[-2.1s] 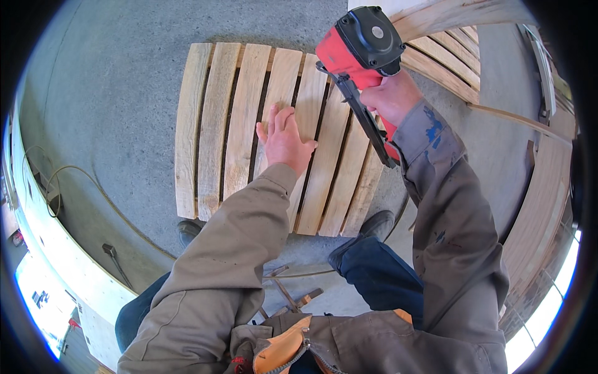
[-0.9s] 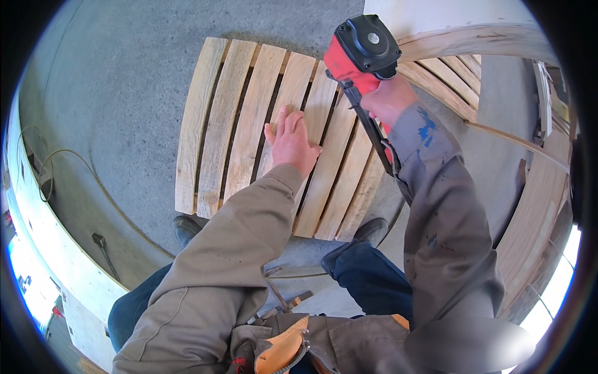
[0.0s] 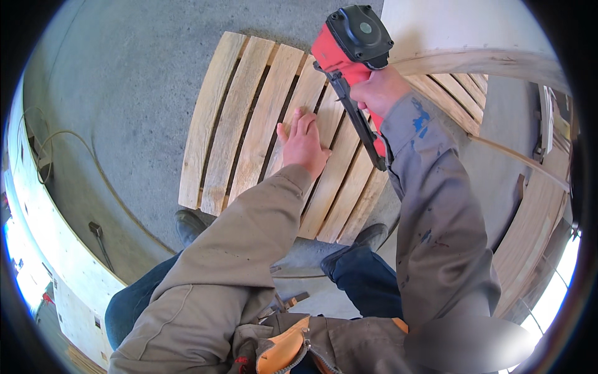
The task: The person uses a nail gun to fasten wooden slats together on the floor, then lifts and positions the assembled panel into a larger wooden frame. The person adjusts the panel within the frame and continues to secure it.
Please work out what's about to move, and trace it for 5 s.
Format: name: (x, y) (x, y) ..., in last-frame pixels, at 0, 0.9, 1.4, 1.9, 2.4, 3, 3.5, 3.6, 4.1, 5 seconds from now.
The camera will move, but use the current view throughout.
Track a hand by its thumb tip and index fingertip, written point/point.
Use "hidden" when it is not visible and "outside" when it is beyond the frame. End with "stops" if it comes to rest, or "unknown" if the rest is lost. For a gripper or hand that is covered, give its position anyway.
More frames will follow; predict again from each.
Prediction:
red and black pneumatic nail gun: (351, 64) (338, 54) (423, 160) (430, 231) (402, 234) (389, 240) (395, 251) stops
slatted wooden panel: (290, 140) (290, 140) (290, 140) (290, 140) (290, 140) (290, 140) (292, 140) (295, 140) (291, 139) (314, 113)
left hand: (326, 152)/(314, 119) (326, 152)/(314, 118) (328, 148)/(313, 118) (247, 149)/(231, 137) (233, 211)/(219, 198) (211, 173)/(189, 157) (198, 126)/(170, 115) (207, 120)/(182, 110) (212, 109)/(201, 109) (127, 128)/(142, 120)
right hand: (356, 93)/(357, 90) (346, 89)/(350, 82) (428, 189)/(427, 175) (429, 270)/(432, 263) (401, 268)/(401, 265) (400, 258)/(403, 250) (422, 245)/(429, 237) (422, 228)/(429, 217) (371, 160)/(383, 160) (439, 200)/(441, 189)

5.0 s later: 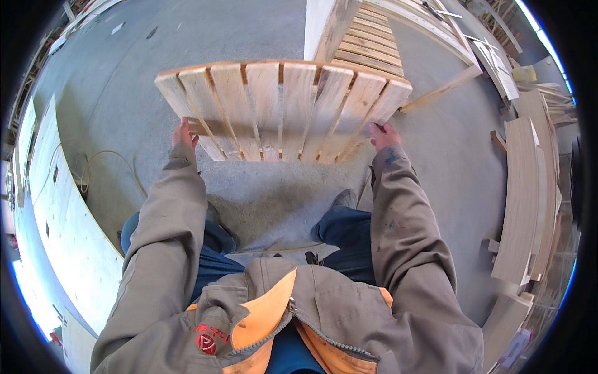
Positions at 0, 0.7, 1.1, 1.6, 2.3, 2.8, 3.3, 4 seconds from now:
slatted wooden panel: (282, 112) (289, 127) (281, 125) (280, 125) (283, 131) (270, 128) (272, 130) (279, 139)
left hand: (182, 117)/(189, 119) (187, 115)/(184, 105) (176, 108)/(173, 100) (178, 108)/(176, 100) (179, 104)/(175, 103) (172, 101)/(159, 102) (180, 107)/(163, 97) (182, 107)/(182, 104)
right hand: (369, 125)/(371, 123) (366, 144)/(373, 138) (370, 126)/(380, 117) (374, 129)/(382, 117) (370, 141)/(386, 124) (360, 146)/(378, 128) (370, 142)/(384, 123) (366, 152)/(381, 133)

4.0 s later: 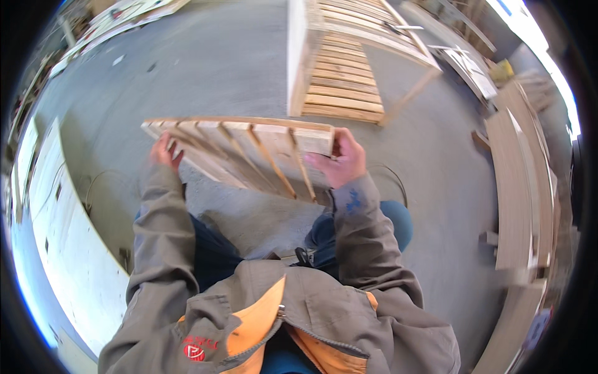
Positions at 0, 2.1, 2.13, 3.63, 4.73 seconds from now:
slatted wooden panel: (248, 157) (167, 157) (167, 158) (198, 177) (290, 143)
left hand: (167, 132)/(168, 131) (150, 146)/(156, 135) (149, 146)/(155, 135) (206, 173)/(156, 135) (265, 186)/(241, 113)
right hand: (311, 155)/(322, 137) (169, 203)/(171, 145) (168, 203)/(171, 145) (200, 175)/(197, 161) (276, 159)/(264, 121)

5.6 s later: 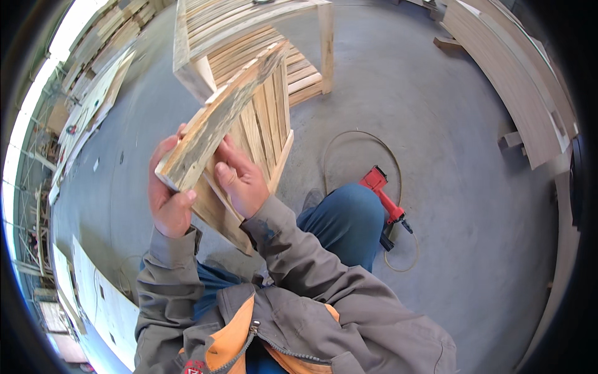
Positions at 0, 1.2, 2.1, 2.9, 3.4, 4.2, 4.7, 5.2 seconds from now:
slatted wooden panel: (241, 140) (284, 119) (284, 119) (296, 113) (297, 111) (269, 82) (247, 74) (241, 70)
left hand: (189, 196)/(172, 135) (259, 96)/(256, 56) (174, 152)/(178, 145) (221, 180)/(235, 179) (251, 167)/(243, 148) (223, 103)/(221, 98) (211, 87)/(208, 82) (200, 83)/(191, 79)
right hand: (218, 166)/(211, 132) (244, 135)/(276, 107) (287, 88)/(327, 65) (311, 69)/(331, 60) (323, 63)/(337, 60) (314, 40)/(318, 46) (286, 28)/(290, 33) (273, 25)/(280, 30)

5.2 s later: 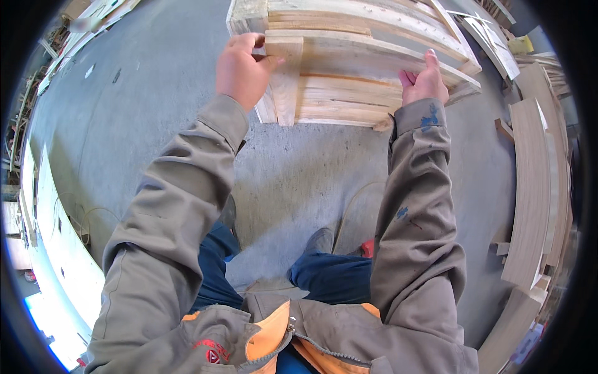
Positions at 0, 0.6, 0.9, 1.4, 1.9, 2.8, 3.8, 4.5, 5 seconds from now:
slatted wooden panel: (353, 79) (355, 70) (353, 71) (348, 76) (352, 73) (345, 79) (345, 67) (358, 73) (351, 91)
left hand: (279, 57)/(266, 42) (283, 49)/(269, 45) (279, 47)/(269, 44) (276, 44)/(264, 42) (270, 37)/(261, 37) (270, 28)/(280, 5) (254, 27)/(269, 4) (248, 27)/outside (271, 28)/outside
right hand: (430, 53)/(426, 60) (425, 39)/(420, 44) (423, 36)/(421, 44) (424, 39)/(420, 43) (416, 37)/(412, 43) (392, 122)/(382, 125) (361, 97)/(354, 95) (352, 88)/(340, 97) (434, 134)/(427, 132)

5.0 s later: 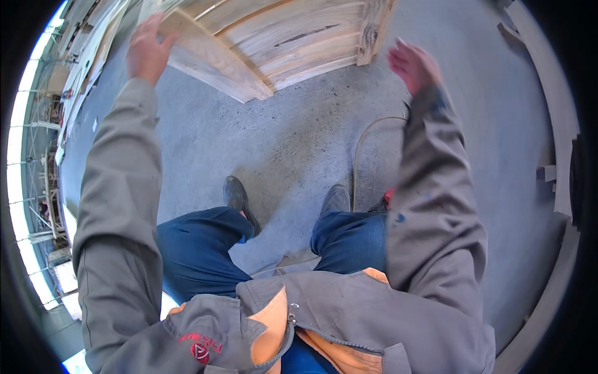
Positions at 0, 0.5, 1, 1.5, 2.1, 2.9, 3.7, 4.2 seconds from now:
slatted wooden panel: (280, 37) (272, 41) (281, 73) stops
small folding stool: hidden hidden hidden hidden (304, 261) hidden (341, 218) hidden
left hand: (174, 32)/(161, 11) (177, 44)/(146, 22) (269, 214)/(268, 196) (281, 297)/(289, 296) (281, 284)/(284, 282) (273, 250)/(277, 246) (322, 219)/(321, 219) (318, 206)/(324, 195)
right hand: (400, 39)/(396, 43) (394, 280)/(395, 283) (372, 274)/(375, 274) (359, 286)/(362, 288) (361, 281)/(363, 284) (371, 251)/(373, 249) (392, 245)/(393, 245) (390, 225)/(390, 222)

